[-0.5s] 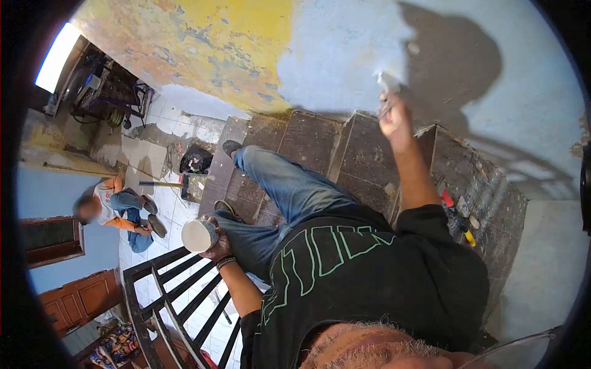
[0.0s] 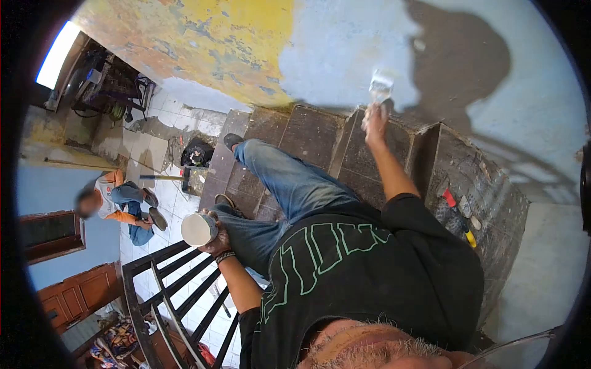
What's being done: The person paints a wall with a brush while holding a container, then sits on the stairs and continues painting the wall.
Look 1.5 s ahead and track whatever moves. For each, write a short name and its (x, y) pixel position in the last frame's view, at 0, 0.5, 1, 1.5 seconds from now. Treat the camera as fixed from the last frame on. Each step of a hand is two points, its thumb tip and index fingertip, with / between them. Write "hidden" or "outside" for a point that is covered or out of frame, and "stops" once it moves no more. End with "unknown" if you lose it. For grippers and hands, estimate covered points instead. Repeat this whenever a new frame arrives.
paintbrush with white paint: (380, 92) (386, 77) (350, 105) (376, 74)
right hand: (376, 101)/(371, 106) (386, 88)/(382, 90) (348, 115)/(345, 119) (375, 89)/(369, 92)

